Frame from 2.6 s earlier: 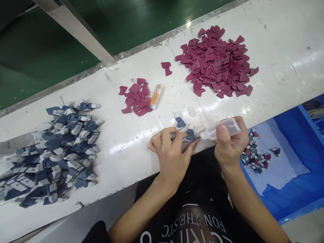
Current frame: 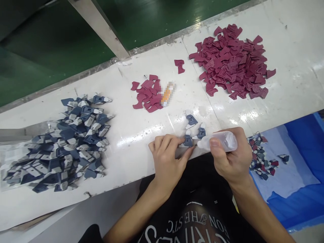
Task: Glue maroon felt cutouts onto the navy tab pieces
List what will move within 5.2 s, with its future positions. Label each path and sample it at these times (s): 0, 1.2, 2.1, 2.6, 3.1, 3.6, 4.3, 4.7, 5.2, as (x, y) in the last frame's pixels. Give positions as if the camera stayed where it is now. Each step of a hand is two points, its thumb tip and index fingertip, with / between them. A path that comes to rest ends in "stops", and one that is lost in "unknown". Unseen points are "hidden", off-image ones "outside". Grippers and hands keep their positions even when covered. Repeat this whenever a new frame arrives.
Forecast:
translucent glue bottle: (219, 142) (237, 132) (224, 142) (211, 141) (217, 144) (214, 137) (232, 116) (191, 103) (189, 102)
navy and gray tab piece: (188, 140) (181, 137) (171, 124) stops
navy and gray tab piece: (191, 120) (191, 120) (187, 143) (188, 143) (188, 143) (188, 143) (186, 142) (185, 140) (182, 138)
left hand: (191, 145)/(185, 144) (183, 140)/(179, 138) (186, 149)/(185, 142) (191, 147)/(186, 143) (191, 147)/(187, 144) (191, 147)/(186, 144) (188, 145)/(184, 143) (185, 145)/(181, 140) (182, 143)/(177, 135)
right hand: (207, 139)/(216, 141) (238, 127)/(231, 131) (218, 139)/(221, 137) (205, 139)/(208, 138) (208, 141)/(215, 144) (206, 135)/(212, 136) (223, 118)/(233, 110) (188, 108)/(187, 94) (230, 88)/(227, 82)

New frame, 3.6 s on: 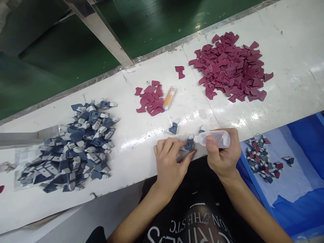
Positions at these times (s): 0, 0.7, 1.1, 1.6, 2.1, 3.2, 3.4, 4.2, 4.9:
translucent glue bottle: (214, 139) (230, 119) (191, 107) stops
navy and gray tab piece: (201, 131) (201, 131) (201, 131) (201, 131) (201, 131) (204, 137) (203, 138) (201, 139) (200, 139)
navy and gray tab piece: (189, 145) (187, 144) (185, 142) (183, 140) hidden (184, 140) stops
maroon felt cutout: hidden hidden hidden hidden hidden (215, 134) (216, 136) (204, 137) (202, 135)
left hand: (192, 149)/(187, 146) (189, 147)/(186, 145) (187, 147)/(183, 142) (183, 145)/(179, 138) (194, 141)/(191, 131) (197, 142)/(198, 141) (198, 142)/(198, 141) (199, 142)/(199, 143) (200, 143)/(205, 142)
right hand: (206, 137)/(212, 138) (222, 120)/(231, 113) (188, 111)/(187, 98) (229, 91)/(226, 86) (228, 105)/(218, 103) (218, 126)/(214, 131) (218, 130)/(214, 134) (206, 133)/(210, 143) (204, 134)/(209, 140)

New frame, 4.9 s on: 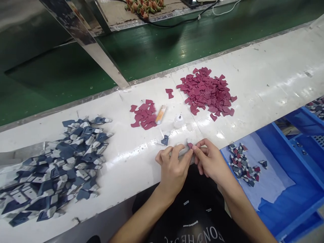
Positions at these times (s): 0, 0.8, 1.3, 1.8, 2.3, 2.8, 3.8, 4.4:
left hand: (188, 153)/(193, 152) (186, 162)/(192, 153) (185, 164)/(192, 149) (184, 164)/(192, 148) (183, 165)/(190, 151) (189, 166)/(191, 152) (180, 164)/(190, 150) (185, 161)/(190, 147)
right hand: (191, 144)/(196, 150) (187, 142)/(195, 146) (183, 142)/(195, 146) (182, 145)/(194, 146) (186, 143)/(193, 147) (188, 146)/(197, 154) (191, 149)/(199, 154) (213, 120)/(211, 116)

